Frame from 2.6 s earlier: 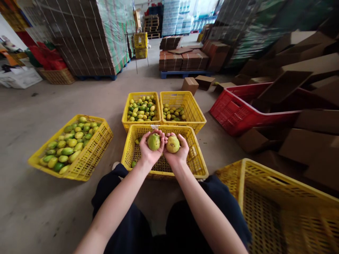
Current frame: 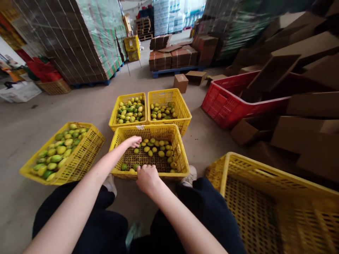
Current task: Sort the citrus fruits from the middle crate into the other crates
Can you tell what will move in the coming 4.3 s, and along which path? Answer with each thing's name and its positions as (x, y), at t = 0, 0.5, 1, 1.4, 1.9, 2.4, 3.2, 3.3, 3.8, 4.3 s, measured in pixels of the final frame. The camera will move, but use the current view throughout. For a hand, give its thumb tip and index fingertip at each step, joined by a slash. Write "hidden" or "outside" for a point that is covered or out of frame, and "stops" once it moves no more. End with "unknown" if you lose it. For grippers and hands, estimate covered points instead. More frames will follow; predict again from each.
round green citrus fruit: (136, 150) (136, 151) (136, 151) (129, 136) (107, 153) (106, 154) (103, 145) (101, 142) (100, 140) (101, 139)
large pale green citrus fruit: hidden hidden hidden hidden hidden hidden hidden (146, 144) (141, 123) (130, 139)
left hand: (143, 137)/(142, 142) (134, 157)/(132, 154) (140, 154)/(139, 149) (129, 134)/(134, 140) (110, 151)/(117, 153) (107, 156)/(113, 155) (105, 149)/(112, 148) (104, 145)/(111, 145) (108, 132)/(117, 137) (114, 139)/(120, 131)
right hand: (138, 177)/(139, 169) (145, 175)/(146, 164) (150, 176)/(150, 167) (140, 176)/(142, 165) (144, 172)/(146, 169) (146, 145)/(148, 144) (146, 147)/(148, 147) (144, 145)/(146, 147) (144, 122)/(140, 127) (122, 149)/(129, 136)

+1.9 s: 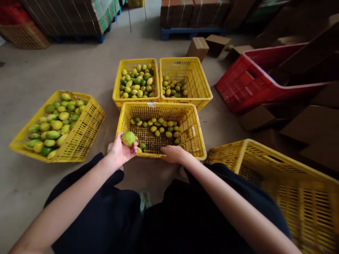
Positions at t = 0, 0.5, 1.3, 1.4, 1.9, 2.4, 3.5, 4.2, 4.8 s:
round green citrus fruit: (128, 138) (125, 138) (121, 128) (119, 124) (127, 125) (137, 127) (155, 116) (155, 120) (146, 125)
large pale green citrus fruit: hidden hidden hidden (156, 124) (176, 101) (174, 125) (185, 118) (175, 119) (163, 127)
left hand: (126, 134)/(136, 137) (122, 138)/(131, 139) (119, 130)/(130, 131) (118, 126)/(129, 127) (129, 111)/(143, 119) (148, 123)/(147, 111) (165, 122)/(153, 107) (155, 112)/(158, 112) (143, 111)/(152, 126)
right hand: (161, 155)/(162, 151) (155, 125)/(157, 123) (155, 126)/(156, 126) (154, 125)/(155, 126) (181, 100)/(174, 107) (163, 140)/(167, 120) (173, 127)/(191, 113) (167, 128)/(177, 111) (163, 119)/(166, 123)

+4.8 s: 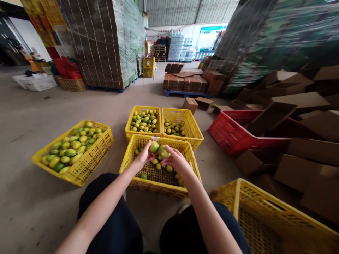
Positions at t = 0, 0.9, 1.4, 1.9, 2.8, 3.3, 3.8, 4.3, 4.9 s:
round green citrus fruit: (154, 147) (160, 142) (160, 139) (158, 140) stops
large pale green citrus fruit: (164, 152) (173, 142) (173, 141) (170, 142) (168, 140) stops
left hand: (151, 139)/(156, 151) (161, 146)/(158, 137) (156, 139)/(155, 135) (159, 140)/(159, 137) (153, 137)/(155, 135) stops
right hand: (164, 146)/(166, 150) (171, 149)/(178, 141) (176, 145)/(177, 141) (168, 143)/(167, 140) (171, 140)/(169, 139) (169, 141)/(170, 139) (164, 144)/(164, 140) (167, 144)/(167, 141) (169, 144)/(173, 141)

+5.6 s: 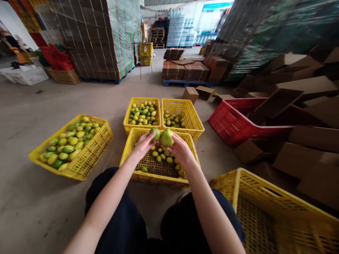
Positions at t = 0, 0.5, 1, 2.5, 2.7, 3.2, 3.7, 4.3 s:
large pale green citrus fruit: (167, 138) (175, 141) (173, 142) (171, 136) (172, 136) (170, 137) stops
left hand: (155, 132)/(156, 132) (154, 130)/(158, 133) (151, 129)/(155, 131) (160, 138)/(154, 127) (160, 137)/(153, 127) (160, 137)/(154, 127) (161, 138)/(157, 130) (155, 140)/(152, 134)
right hand: (171, 136)/(168, 133) (177, 132)/(174, 134) (173, 133)/(169, 135) (164, 141)/(173, 130) (164, 140)/(172, 131) (163, 141)/(170, 131) (164, 140)/(173, 128) (167, 137)/(172, 130)

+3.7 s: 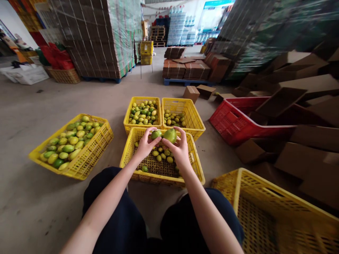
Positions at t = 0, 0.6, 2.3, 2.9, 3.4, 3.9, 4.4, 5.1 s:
round green citrus fruit: (156, 135) (153, 139) (147, 138) (147, 138) (150, 138) (151, 138) (153, 134) (155, 132)
large pale green citrus fruit: (170, 136) (169, 137) (169, 145) (169, 145) (169, 143) (167, 140) stops
left hand: (161, 138)/(157, 130) (156, 140)/(152, 134) (146, 130)/(149, 133) (145, 131)/(150, 132) (148, 130)/(152, 133) (150, 129)/(154, 132) (148, 130)/(156, 129) (159, 131)/(155, 128)
right hand: (164, 140)/(173, 128) (167, 137)/(172, 129) (169, 137)/(168, 136) (169, 139)/(167, 137) (169, 134)/(168, 136) (168, 132)/(169, 133) (170, 133)/(168, 132) (172, 134)/(173, 134)

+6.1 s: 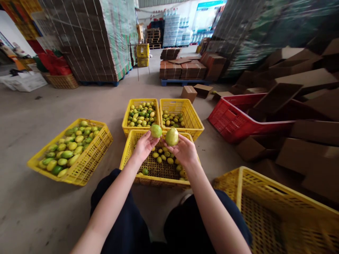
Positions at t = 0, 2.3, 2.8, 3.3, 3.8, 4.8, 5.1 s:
oval olive-green citrus fruit: hidden hidden (181, 174) (181, 174) (171, 171) (174, 144) (188, 143)
left hand: (151, 132)/(153, 130) (145, 155)/(143, 154) (144, 157)/(140, 156) (145, 152)/(141, 152) (145, 150)/(142, 150) (154, 169)/(152, 167) unknown
right hand: (177, 136)/(172, 133) (177, 143)/(179, 143) (173, 158)/(174, 158) (173, 167)/(173, 164) (167, 171)/(167, 168) (171, 134)/(170, 139) (193, 130)/(189, 133)

